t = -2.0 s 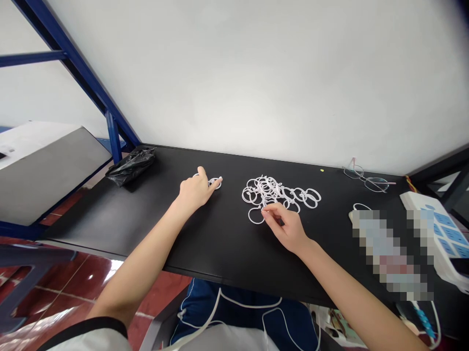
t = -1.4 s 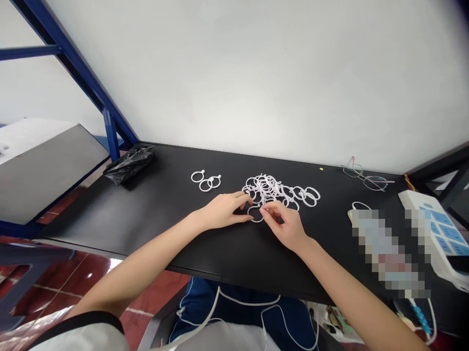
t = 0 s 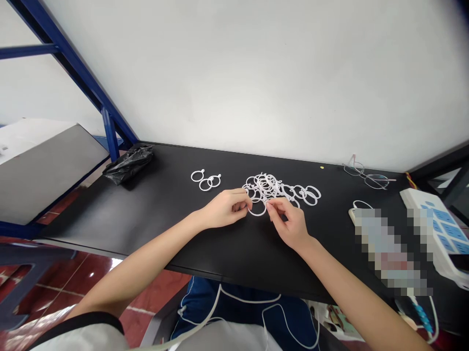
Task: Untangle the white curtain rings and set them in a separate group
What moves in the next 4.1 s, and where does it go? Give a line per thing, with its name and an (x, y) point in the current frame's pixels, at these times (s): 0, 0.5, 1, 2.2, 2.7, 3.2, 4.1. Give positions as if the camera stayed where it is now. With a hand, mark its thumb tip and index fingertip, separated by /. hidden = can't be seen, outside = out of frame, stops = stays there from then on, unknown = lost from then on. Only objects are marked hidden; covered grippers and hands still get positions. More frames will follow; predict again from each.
left hand: (245, 209)/(249, 213) (244, 206)/(247, 212) (242, 199)/(247, 205) (259, 216)/(259, 202) (258, 219)/(259, 204) (257, 219)/(259, 200) (255, 225)/(259, 206)
right hand: (269, 207)/(266, 207) (268, 206)/(265, 200) (264, 211)/(263, 211) (267, 210)/(265, 209) (266, 211)/(263, 213) (264, 211)/(262, 213) (264, 216)/(263, 219)

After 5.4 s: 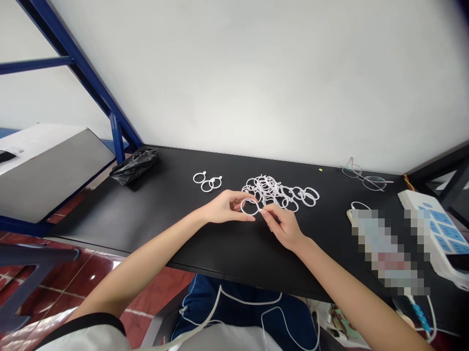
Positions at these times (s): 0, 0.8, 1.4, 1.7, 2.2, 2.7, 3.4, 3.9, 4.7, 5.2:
white curtain ring: (250, 206) (187, 184) (189, 184) (191, 187) stops
white curtain ring: hidden (249, 196) (249, 196) (249, 196) (249, 196) (249, 197) (252, 199) (254, 203) (258, 213) (261, 204)
left hand: (254, 222)/(257, 205) (203, 183)/(195, 178) (202, 183)/(196, 179) (202, 179)/(196, 172) (253, 203)/(255, 187) (251, 203)/(251, 190) (252, 202)/(254, 189) (255, 206)/(257, 193) (262, 212)/(260, 193) (262, 206)/(261, 194)
right hand: (263, 212)/(263, 219) (266, 207)/(269, 209) (267, 206)/(268, 208) (268, 205)/(270, 207) (273, 201)/(274, 202) (272, 202)/(273, 203) (272, 202)/(273, 201) (271, 202)/(273, 202) (260, 218)/(265, 211) (262, 210)/(265, 207)

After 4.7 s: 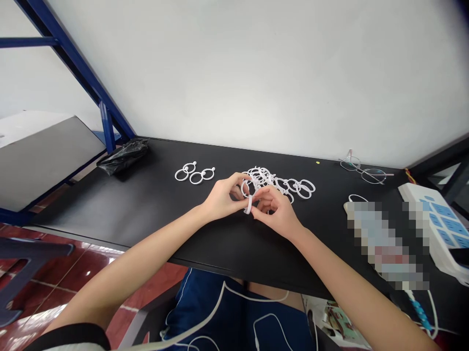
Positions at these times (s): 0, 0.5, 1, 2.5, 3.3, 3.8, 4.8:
white curtain ring: (248, 202) (251, 192) (263, 195) (244, 190) (247, 189) (245, 190) (240, 193)
left hand: (253, 202)/(252, 182) (254, 196)/(253, 184) (257, 202)/(258, 193) (246, 181)/(250, 182) (257, 198)/(256, 181) (255, 203)/(252, 185) (252, 207)/(244, 194)
right hand: (251, 207)/(257, 200) (253, 199)/(257, 196) (269, 196)/(276, 205) (257, 196)/(257, 187) (258, 195)/(260, 194) (260, 197)/(252, 193) (258, 201)/(252, 201)

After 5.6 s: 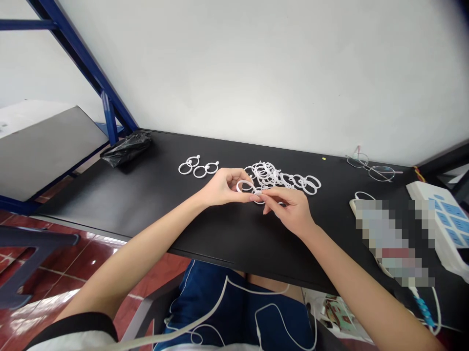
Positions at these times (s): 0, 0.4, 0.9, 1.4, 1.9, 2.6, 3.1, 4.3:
white curtain ring: (245, 187) (247, 185) (204, 160) stops
white curtain ring: hidden hidden (247, 182) (247, 182) (247, 184) (247, 183) (252, 189) (258, 187)
left hand: (258, 200)/(249, 189) (258, 197)/(255, 183) (215, 164)/(207, 159) (212, 162)/(207, 156) (246, 187)/(248, 181) (246, 186)/(249, 181) (250, 182)/(252, 187) (267, 192)/(263, 190)
right hand: (262, 197)/(257, 198) (268, 190)/(264, 192) (272, 187)/(268, 191) (273, 186)/(269, 191) (273, 185)/(270, 190) (270, 186)/(267, 193) (264, 190)/(262, 181) (268, 189)/(271, 191)

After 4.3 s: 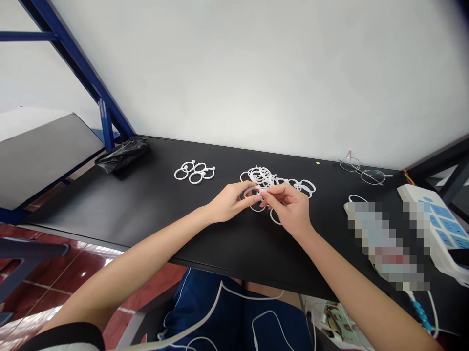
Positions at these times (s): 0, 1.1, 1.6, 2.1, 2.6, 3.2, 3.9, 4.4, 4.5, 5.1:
white curtain ring: (252, 192) (244, 191) (246, 196) (245, 201) (242, 206) (243, 205) (244, 192) (245, 193) (244, 192) (241, 181)
left hand: (261, 197)/(258, 194) (254, 192)/(249, 197) (256, 196)/(246, 204) (246, 180)/(245, 207) (242, 189)/(243, 210) (244, 187)/(243, 211) (258, 190)/(242, 210) (259, 193)/(245, 211) (260, 193)/(245, 210) (251, 182)/(248, 195)
right hand: (262, 194)/(266, 195) (256, 202)/(259, 214) (261, 198)/(265, 212) (256, 202)/(261, 218) (252, 209)/(256, 224) (254, 207)/(257, 223) (251, 205)/(251, 214) stops

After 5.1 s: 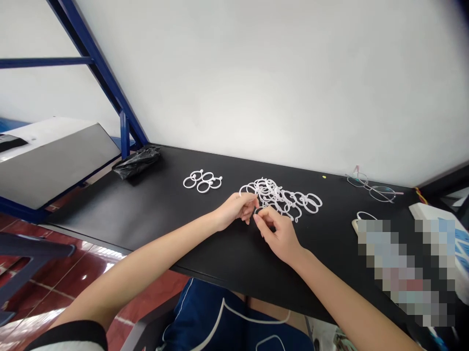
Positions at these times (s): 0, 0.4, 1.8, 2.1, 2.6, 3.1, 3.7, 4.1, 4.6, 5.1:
white curtain ring: (248, 193) (217, 181) (218, 190) stops
left hand: (257, 195)/(254, 207) (220, 175)/(232, 175) (254, 200)/(251, 204) (249, 185)/(250, 191) (245, 183)/(258, 186) (249, 189)/(262, 191) (248, 187)/(255, 191) (256, 200)/(256, 194) (255, 201)/(260, 190) (253, 204)/(259, 190)
right hand: (256, 217)/(259, 226) (256, 216)/(258, 224) (255, 217)/(257, 224) (255, 217)/(257, 225) (258, 215)/(258, 222) (261, 212)/(261, 218) (265, 207)/(265, 212) (260, 211)/(260, 209) (262, 207)/(262, 207) (265, 210)/(259, 210)

